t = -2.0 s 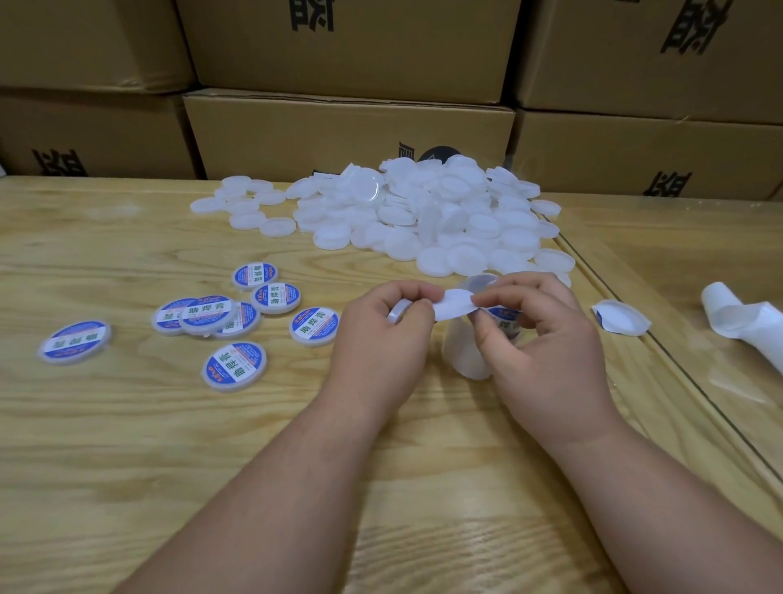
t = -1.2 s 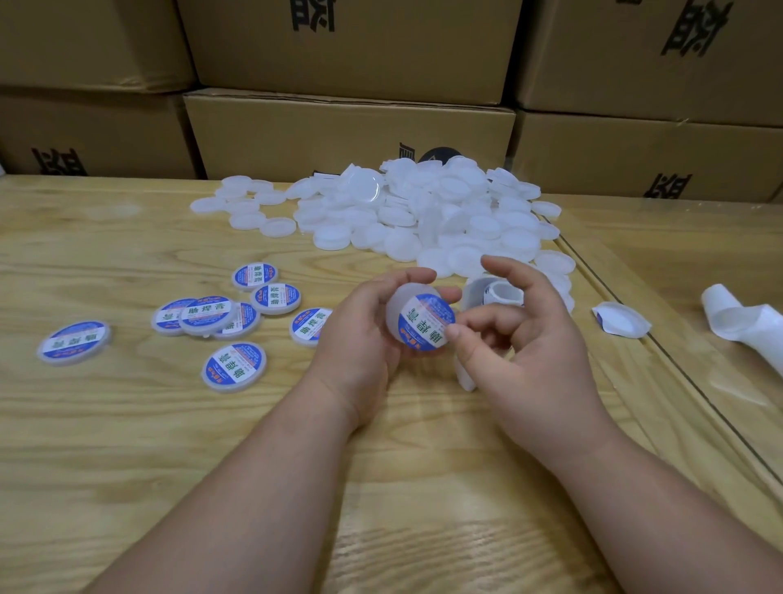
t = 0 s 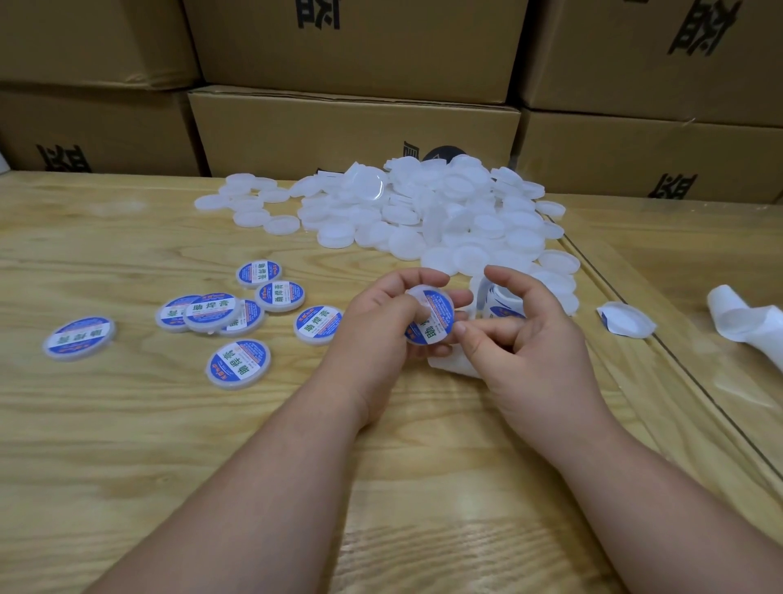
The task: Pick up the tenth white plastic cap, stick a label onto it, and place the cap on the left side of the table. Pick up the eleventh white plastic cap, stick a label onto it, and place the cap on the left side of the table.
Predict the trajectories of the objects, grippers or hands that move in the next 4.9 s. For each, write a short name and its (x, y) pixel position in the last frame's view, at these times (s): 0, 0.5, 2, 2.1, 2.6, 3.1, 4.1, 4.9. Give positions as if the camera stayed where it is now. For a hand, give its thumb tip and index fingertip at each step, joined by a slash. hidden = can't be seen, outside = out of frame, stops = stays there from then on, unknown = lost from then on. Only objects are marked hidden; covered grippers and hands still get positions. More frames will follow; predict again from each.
white plastic cap: (427, 315) (402, 300) (319, 308) stops
label roll with backing strip: (503, 301) (506, 297) (502, 299) (499, 294) (508, 294) (509, 309) (529, 297) (523, 297)
round blue label: (429, 316) (402, 298) (319, 306) stops
left hand: (418, 312)/(443, 285) (423, 309)/(412, 268) (419, 313)/(444, 263) (424, 289)/(428, 238) (488, 226)/(449, 193) (474, 260)/(456, 245) (441, 329)/(429, 269) (443, 301)/(457, 295)
right hand: (452, 323)/(482, 268) (495, 314)/(498, 283) (528, 292)/(527, 295) (503, 302)/(503, 305) (482, 307)/(485, 295) (459, 328)/(477, 300) (491, 336)/(523, 367) (499, 352)/(483, 348)

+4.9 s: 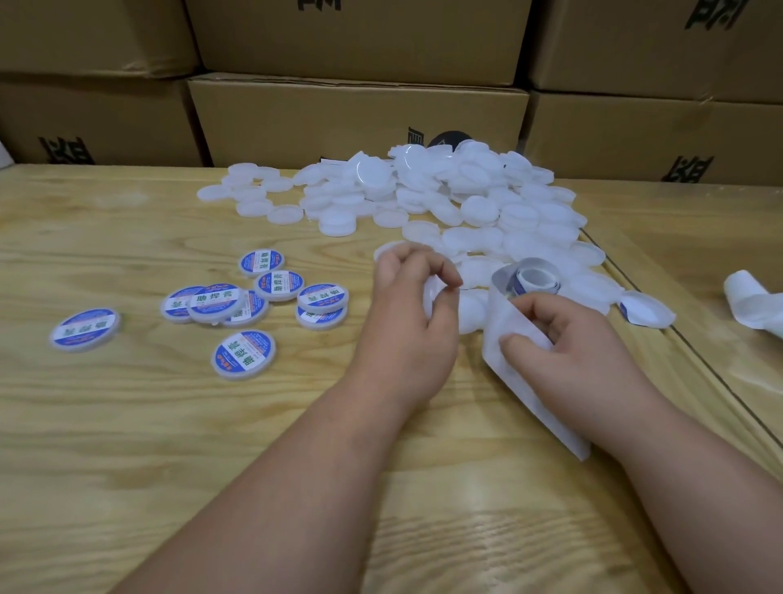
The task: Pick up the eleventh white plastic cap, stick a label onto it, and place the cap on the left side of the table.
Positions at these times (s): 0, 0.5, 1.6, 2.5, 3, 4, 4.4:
white plastic cap: (434, 298) (477, 324) (456, 311) (425, 296) (411, 290) (448, 309) (449, 310)
label roll with backing strip: (533, 284) (536, 280) (542, 282) (518, 271) (524, 276) stops
round blue label: hidden hidden (497, 311) (477, 306) (503, 271) (452, 309) (452, 310)
left hand: (450, 289)/(465, 282) (513, 326)/(516, 299) (492, 309)/(495, 293) (447, 302)/(472, 282) (413, 262)/(411, 261) (434, 293)/(458, 260) (443, 294)/(465, 262)
right hand: (509, 341)/(492, 337) (515, 287)/(493, 329) (512, 337)/(484, 315) (500, 313)/(494, 293) (525, 293)/(529, 285) (465, 316)/(496, 269) (467, 319)/(492, 273)

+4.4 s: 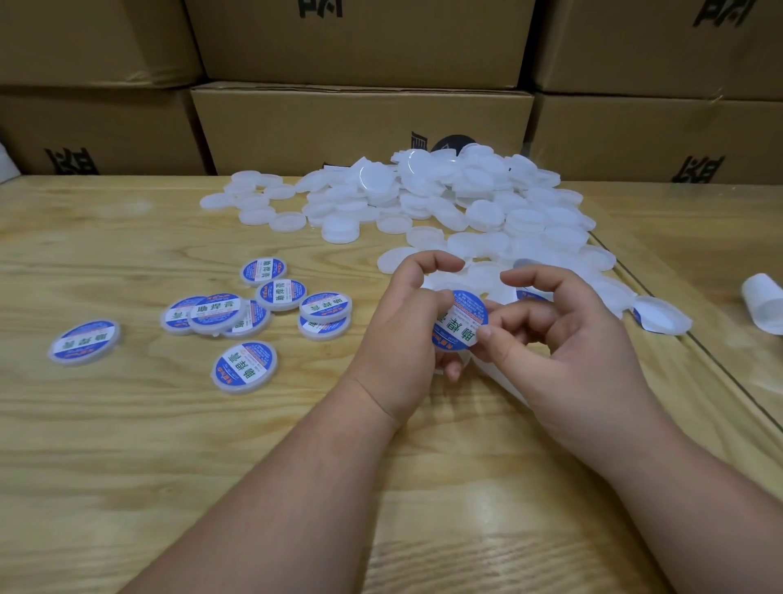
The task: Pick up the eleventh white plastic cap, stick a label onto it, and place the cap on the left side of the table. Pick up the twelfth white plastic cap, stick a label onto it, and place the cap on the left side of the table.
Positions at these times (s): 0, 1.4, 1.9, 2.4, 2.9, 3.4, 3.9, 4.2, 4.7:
white plastic cap: (455, 320) (447, 302) (464, 305) (355, 251) (327, 273) stops
white plastic cap: (456, 355) (456, 355) (456, 355) (456, 355) (456, 355) (452, 340) (431, 295) (449, 303) (490, 328)
round blue label: (459, 320) (448, 299) (464, 305) (355, 251) (327, 272) stops
left hand: (448, 303)/(471, 270) (452, 323)/(468, 269) (436, 259)/(466, 271) (355, 263)/(339, 240) (382, 282)/(384, 246) (488, 353)/(442, 302) (446, 299)/(453, 278) (497, 306)/(486, 304) (493, 350)/(526, 329)
right hand: (474, 329)/(499, 281) (494, 315)/(515, 284) (482, 317)/(495, 304) (530, 298)/(528, 288) (547, 289)/(541, 295) (515, 304)/(531, 308) (535, 334)/(517, 293) (542, 344)/(505, 309) (544, 315)/(547, 341)

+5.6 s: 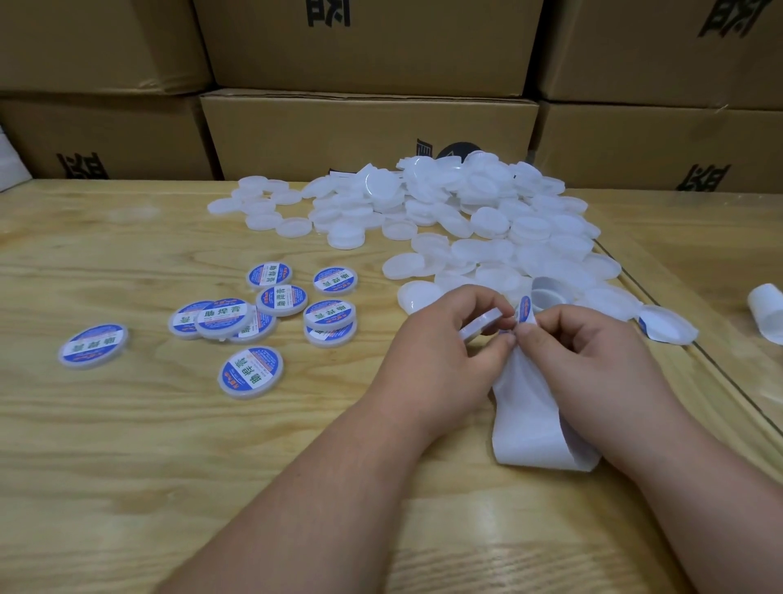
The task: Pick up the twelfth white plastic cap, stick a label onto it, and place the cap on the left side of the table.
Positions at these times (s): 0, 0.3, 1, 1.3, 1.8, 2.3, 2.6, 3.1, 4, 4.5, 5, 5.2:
white plastic cap: (480, 323) (476, 322) (418, 294) (443, 305) (439, 304) (446, 302) (466, 317) (474, 323) (472, 322) (438, 298) (381, 289) (356, 284)
round blue label: (524, 311) (525, 311) (468, 298) (496, 314) (494, 316) (506, 310) (479, 326) (476, 325) (473, 325) (438, 297) (381, 288) (356, 282)
left hand: (512, 332)/(515, 316) (516, 328)/(513, 312) (437, 301)/(453, 278) (460, 313)/(483, 294) (463, 318)/(482, 300) (430, 275)/(463, 267) (456, 293)/(502, 292) (467, 312)/(509, 297) (462, 341)/(511, 296) (474, 306)/(464, 278) (378, 264)/(373, 257) (383, 286)/(334, 250)
right hand: (517, 323)/(519, 348) (519, 326)/(524, 352) (542, 338)/(529, 335) (537, 298)/(552, 325) (519, 321)/(510, 289) (533, 314)/(532, 324) (507, 331)/(497, 339) (498, 327)/(498, 341) (499, 328)/(492, 332) (514, 323)/(515, 276) (584, 282)/(591, 312) (584, 285)/(592, 313)

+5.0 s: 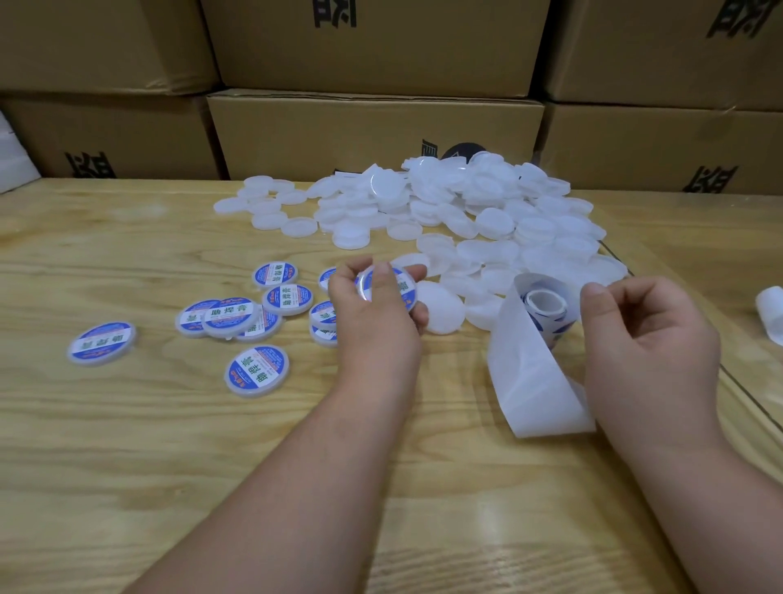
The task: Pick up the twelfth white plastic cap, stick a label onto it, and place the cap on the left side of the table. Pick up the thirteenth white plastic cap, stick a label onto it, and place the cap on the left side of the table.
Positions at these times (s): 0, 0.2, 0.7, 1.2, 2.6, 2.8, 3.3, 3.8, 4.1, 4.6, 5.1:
white plastic cap: (387, 289) (362, 284) (325, 278) (352, 296) stops
white plastic cap: (442, 311) (442, 311) (442, 311) (442, 311) (448, 302) (469, 320) (479, 334) (473, 328) (466, 325) (461, 322) (469, 327)
round blue label: (387, 288) (362, 282) (325, 277) (352, 295) stops
left hand: (384, 265)/(380, 257) (389, 286)/(341, 250) (359, 275)/(335, 268) (427, 291)/(437, 257) (462, 289)/(478, 272) (486, 314)/(514, 286) (522, 339)/(534, 327) (503, 333)/(519, 291) (504, 327)/(510, 293) (483, 327)/(509, 284) (498, 334)/(516, 296)
right hand: (591, 284)/(598, 314) (591, 286)/(599, 315) (587, 286)/(577, 305) (596, 325)/(588, 334) (492, 349)/(523, 379) (514, 330)/(522, 371) (533, 304)/(580, 377) (506, 342)/(505, 358) (524, 354)/(495, 340) (517, 365)/(487, 344) (503, 341)/(494, 343)

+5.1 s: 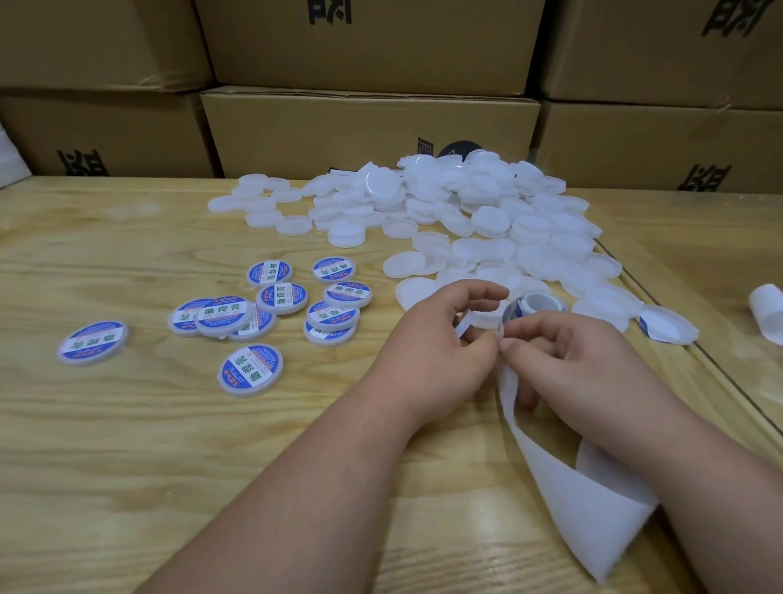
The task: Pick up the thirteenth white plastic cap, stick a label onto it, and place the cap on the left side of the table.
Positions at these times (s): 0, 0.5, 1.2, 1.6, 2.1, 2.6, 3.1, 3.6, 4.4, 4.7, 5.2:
white plastic cap: (464, 325) (460, 320) (399, 293) (435, 303) (430, 303) (446, 322) (460, 314) (470, 318) (428, 290) (391, 284) (324, 288)
round blue label: (508, 317) (502, 323) (446, 294) (494, 315) (492, 316) (521, 286) (477, 322) (471, 320) (427, 289) (391, 283) (323, 286)
left hand: (493, 332)/(510, 293) (504, 323)/(510, 297) (418, 291)/(436, 272) (469, 307)/(495, 299) (467, 304)/(494, 300) (439, 297)/(450, 279) (456, 283)/(486, 280) (464, 316)/(495, 290) (456, 289)/(438, 259) (385, 252)/(387, 250) (351, 286)/(257, 255)
right hand: (498, 338)/(489, 341) (519, 354)/(491, 341) (528, 345)/(524, 319) (531, 317)/(540, 323) (518, 324)/(517, 297) (544, 309)/(544, 309) (500, 332)/(489, 335) (493, 332)/(484, 323) (508, 322)/(521, 278) (521, 321)/(579, 279) (528, 321)/(578, 291)

